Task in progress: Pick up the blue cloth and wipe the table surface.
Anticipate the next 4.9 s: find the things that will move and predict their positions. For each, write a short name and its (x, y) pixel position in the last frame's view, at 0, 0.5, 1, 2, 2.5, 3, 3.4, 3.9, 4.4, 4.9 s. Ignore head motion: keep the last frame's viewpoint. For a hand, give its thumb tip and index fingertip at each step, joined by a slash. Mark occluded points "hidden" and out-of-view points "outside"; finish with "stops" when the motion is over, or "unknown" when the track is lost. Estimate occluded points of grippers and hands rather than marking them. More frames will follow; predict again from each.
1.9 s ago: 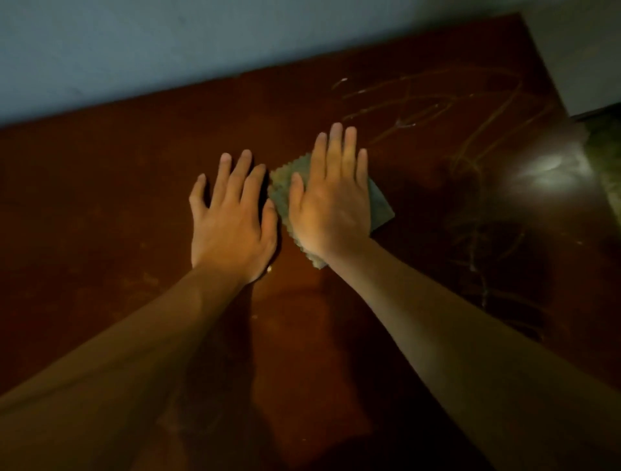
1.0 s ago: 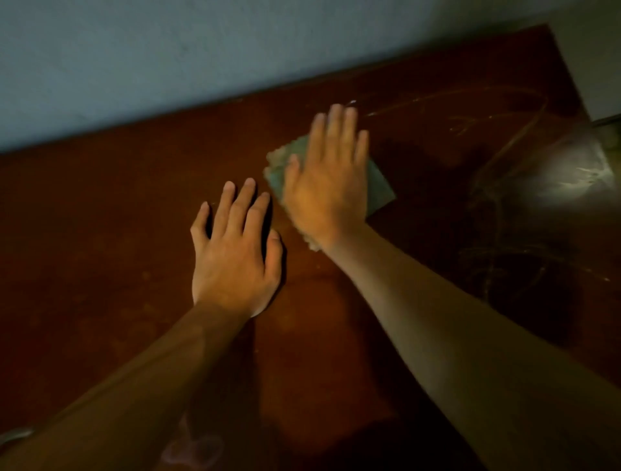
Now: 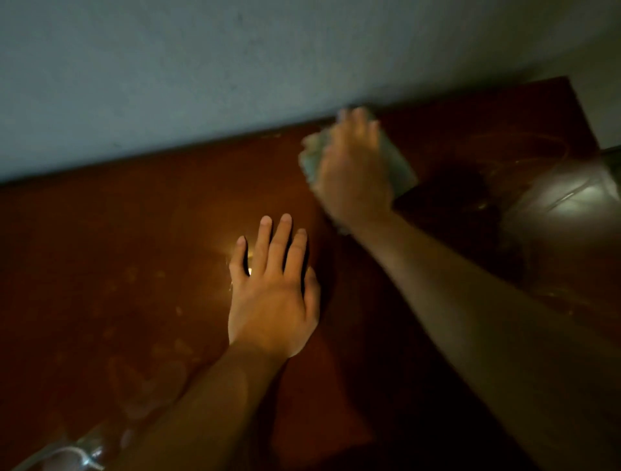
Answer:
blue cloth: (355, 171) (345, 166) (364, 167) (477, 140) (486, 138) (493, 141) (554, 135) (550, 179) (536, 156) (472, 139)
left hand: (310, 267)/(296, 231) (311, 272)/(299, 231) (309, 269)/(294, 229) (431, 239)/(403, 205) stops
right hand: (331, 143)/(347, 126) (319, 137)/(322, 121) (339, 149)/(345, 117) (457, 124)/(469, 88) (467, 122)/(475, 87) (475, 125)/(485, 92) (538, 110)/(552, 83) (527, 157)/(538, 127) (521, 129)/(541, 105) (451, 121)/(465, 90)

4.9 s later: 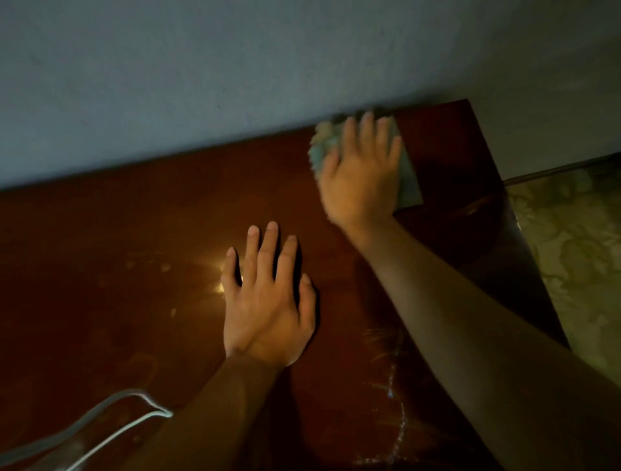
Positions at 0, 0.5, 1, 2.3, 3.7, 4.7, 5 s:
blue cloth: (364, 165) (393, 212) (445, 232) (387, 323) (445, 358) (384, 398) (374, 311)
left hand: (303, 274)/(287, 239) (304, 273)/(280, 238) (307, 273)/(281, 237) (299, 345)/(293, 311) (316, 361)/(301, 316) (315, 361)/(303, 318) (308, 364)/(296, 325)
right hand: (335, 148)/(355, 115) (364, 192)/(383, 158) (421, 208)/(448, 177) (354, 322)/(366, 273) (409, 343)/(430, 298) (340, 403)/(360, 346) (338, 307)/(353, 258)

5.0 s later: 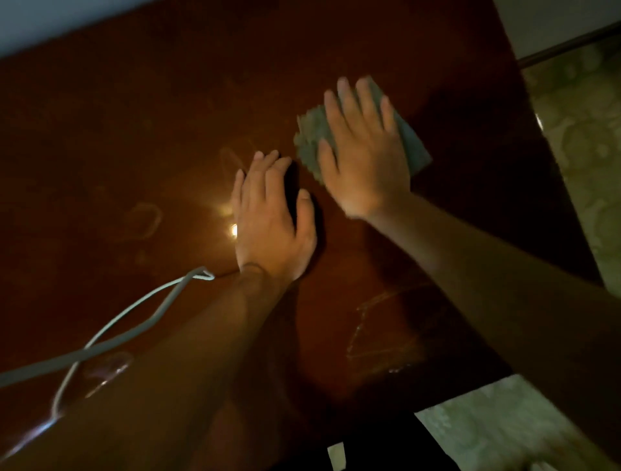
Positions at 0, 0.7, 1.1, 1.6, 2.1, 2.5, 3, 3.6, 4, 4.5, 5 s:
blue cloth: (361, 141) (373, 197) (372, 215) (384, 290) (280, 299) (187, 446) (225, 413) (372, 356) (394, 371) (399, 368) (415, 329)
left hand: (300, 188)/(286, 161) (278, 272)/(282, 246) (290, 293)/(284, 259) (293, 297)/(285, 265) (198, 325)/(200, 300) (85, 341)/(85, 316) (151, 321)/(156, 297) (321, 304)/(333, 283) (381, 316)/(383, 273) (383, 314)/(378, 273) (382, 309)/(377, 275)
right hand: (324, 137)/(335, 91) (335, 195)/(344, 150) (336, 217)/(340, 171) (343, 287)/(354, 238) (235, 306)/(242, 255) outside/(134, 444) (187, 438)/(188, 389) (330, 347)/(346, 299) (355, 359)/(377, 315) (360, 356)/(387, 313) (373, 316)/(400, 273)

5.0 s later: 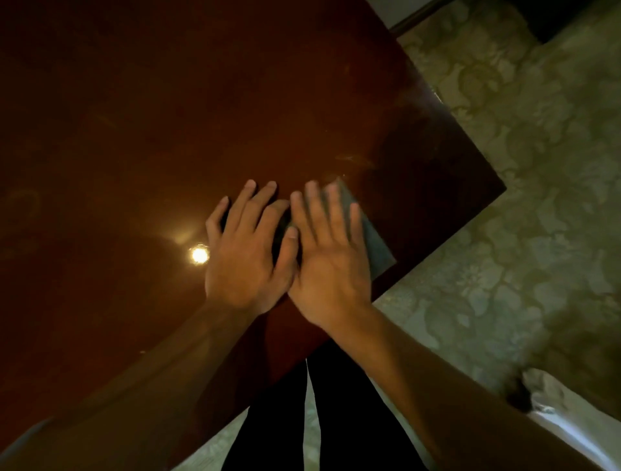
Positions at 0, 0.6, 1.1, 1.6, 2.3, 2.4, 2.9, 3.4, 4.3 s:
blue cloth: (333, 240) (338, 193) (328, 147) (309, 165) (392, 170) (381, 112) (359, 78) (242, 95) (396, 152)
left hand: (289, 224)/(283, 200) (281, 229)/(280, 220) (279, 231)/(279, 222) (279, 231)/(274, 217) (348, 207)/(332, 175) (348, 208)/(333, 179) (351, 209)/(334, 189) (352, 209)/(333, 183) (353, 210)/(334, 182)
right hand: (290, 239)/(305, 193) (301, 200)/(301, 158) (294, 144)/(297, 101) (274, 177)/(267, 137) (359, 184)/(341, 145) (352, 124)/(340, 80) (324, 79)/(320, 33) (206, 111)/(185, 67) (358, 165)/(349, 127)

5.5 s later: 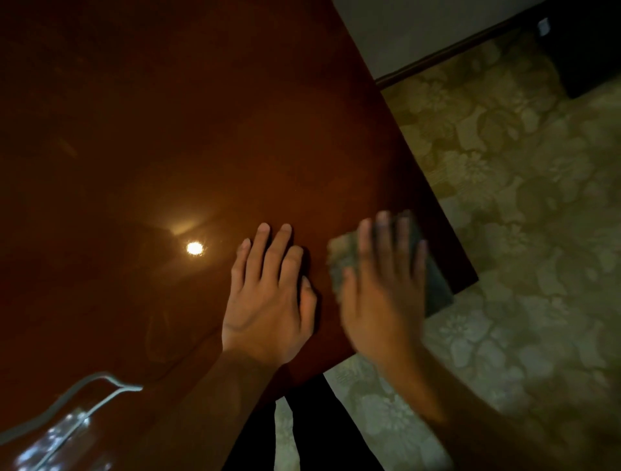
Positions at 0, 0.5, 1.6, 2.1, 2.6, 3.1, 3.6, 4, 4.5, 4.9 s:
blue cloth: (387, 270) (370, 178) (271, 281) (138, 363) (33, 402) outside outside outside (117, 145) outside
left hand: (306, 277)/(295, 247) (309, 279)/(297, 247) (142, 328)/(150, 318) outside outside outside outside outside outside outside
right hand: (349, 263)/(371, 220) (331, 173)/(345, 129) (227, 277)/(247, 220) (85, 361)/(126, 294) outside/(36, 325) outside outside outside (87, 120)/(124, 71) outside

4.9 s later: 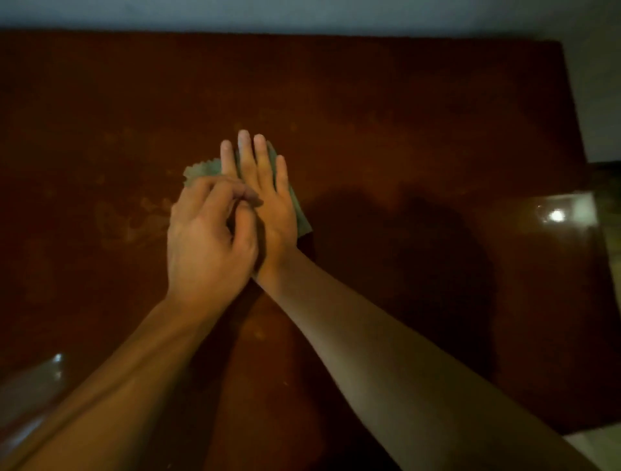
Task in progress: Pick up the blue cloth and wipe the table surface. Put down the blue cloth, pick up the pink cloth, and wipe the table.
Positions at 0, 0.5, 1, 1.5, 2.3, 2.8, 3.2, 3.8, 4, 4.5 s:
blue cloth: (247, 201) (350, 138) (49, 266) outside outside stops
pink cloth: outside outside outside outside outside (42, 457) (69, 355) (65, 440) (74, 383) (75, 355)
left hand: (242, 202)/(255, 197) (202, 206)/(216, 201) outside outside (24, 427)/(11, 390) outside/(27, 409) outside outside outside outside
right hand: (220, 191)/(234, 148) (326, 112)/(366, 86) outside/(17, 208) outside (32, 397)/(21, 372) (14, 470)/(47, 408) (5, 386)/(15, 327) outside/(5, 407) (16, 419)/(8, 363) (18, 387)/(10, 333)

